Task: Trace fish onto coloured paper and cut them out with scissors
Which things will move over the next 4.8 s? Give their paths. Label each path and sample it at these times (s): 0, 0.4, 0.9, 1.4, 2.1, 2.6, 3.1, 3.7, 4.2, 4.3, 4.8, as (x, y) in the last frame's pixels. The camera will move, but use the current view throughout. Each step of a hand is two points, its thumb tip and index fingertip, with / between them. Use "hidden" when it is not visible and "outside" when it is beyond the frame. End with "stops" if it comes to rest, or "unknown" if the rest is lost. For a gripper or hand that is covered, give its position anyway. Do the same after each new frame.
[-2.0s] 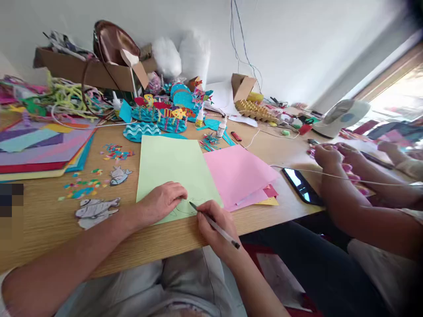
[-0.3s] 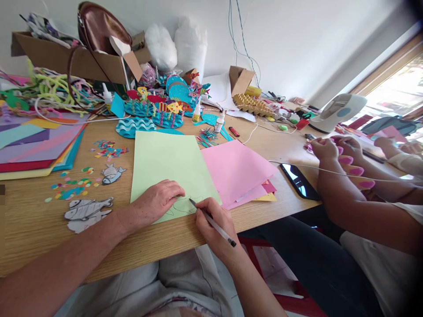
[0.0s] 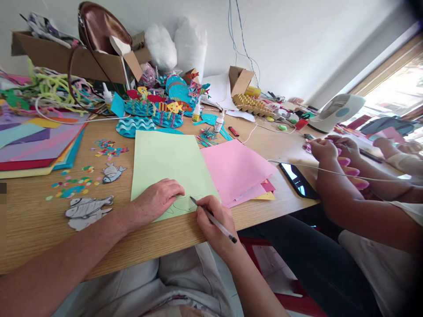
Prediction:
clear ballpoint pen with black ends: (213, 220) (224, 220) (218, 223) (218, 223) (220, 224) (222, 222) (219, 225) stops
left hand: (176, 195)/(183, 198) (170, 204)/(180, 212) (169, 210)/(181, 217) stops
right hand: (201, 208)/(198, 208) (204, 214)/(203, 214) (200, 218)/(197, 219) (199, 218)/(196, 219) (202, 218)/(199, 219) stops

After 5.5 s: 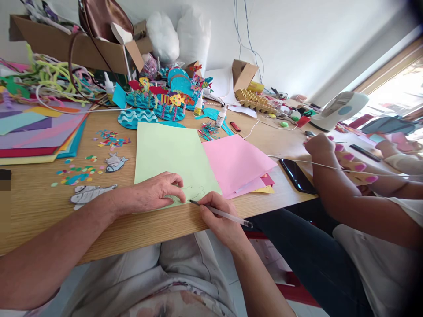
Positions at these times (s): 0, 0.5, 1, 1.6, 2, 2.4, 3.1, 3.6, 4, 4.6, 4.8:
clear ballpoint pen with black ends: (221, 213) (222, 213) (221, 213) (220, 213) (221, 212) (223, 213) (224, 214) (219, 197) (215, 200) stops
left hand: (171, 200)/(183, 206) (171, 200)/(182, 205) (171, 200)/(182, 205) (171, 200)/(182, 206) (171, 200)/(183, 206) (171, 200)/(182, 206) (171, 200)/(182, 206) (171, 199)/(184, 202) (172, 196)/(182, 197) stops
right hand: (203, 207)/(200, 209) (203, 208)/(201, 209) (204, 208)/(200, 208) (203, 208)/(200, 209) (204, 207)/(202, 208) (205, 208)/(203, 209) (206, 208)/(204, 209) (200, 192)/(200, 194) (200, 194)/(196, 194) stops

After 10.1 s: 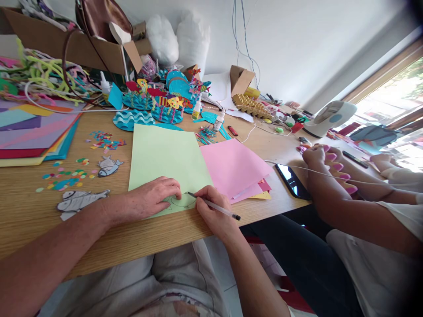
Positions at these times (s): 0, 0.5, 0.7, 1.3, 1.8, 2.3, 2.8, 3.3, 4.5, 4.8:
clear ballpoint pen with black ends: (214, 205) (214, 204) (214, 205) (214, 204) (216, 205) (216, 205) (214, 205) (221, 205) (208, 212) (205, 213)
left hand: (169, 201)/(179, 203) (168, 201)/(179, 203) (168, 202)/(179, 203) (169, 202)/(179, 204) (168, 202)/(179, 204) (168, 202)/(179, 204) (169, 201)/(179, 204) (167, 202)/(179, 203) (155, 210)/(173, 211) (154, 209)/(172, 209)
right hand: (199, 200)/(195, 199) (200, 199)/(196, 199) (200, 199)/(196, 199) (200, 198)/(197, 199) (201, 199)/(197, 199) (201, 199)/(197, 199) (199, 199)/(197, 199) (205, 196)/(202, 196) (193, 204)/(190, 205) (190, 206)/(186, 206)

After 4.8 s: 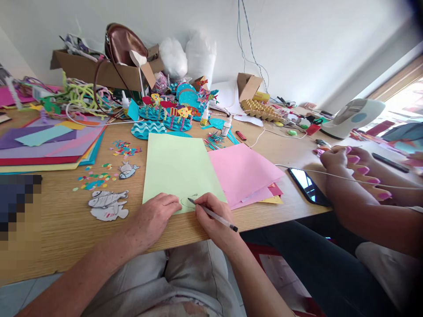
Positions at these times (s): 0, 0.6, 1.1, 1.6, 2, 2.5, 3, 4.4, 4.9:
right hand: (199, 207)/(195, 207) (198, 206)/(195, 206) (201, 209)/(199, 210) (203, 212)/(201, 214) (199, 206)/(196, 206) (199, 207)/(197, 208) (204, 213)/(202, 214) (203, 213)/(201, 214) (198, 205)/(196, 206)

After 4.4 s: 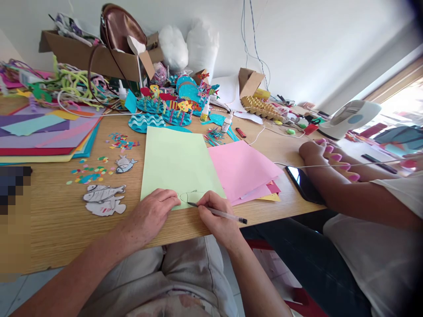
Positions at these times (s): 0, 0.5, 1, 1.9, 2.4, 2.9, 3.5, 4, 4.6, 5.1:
right hand: (203, 209)/(201, 210) (197, 201)/(195, 202) (201, 205)/(200, 208) (198, 205)/(196, 205) stops

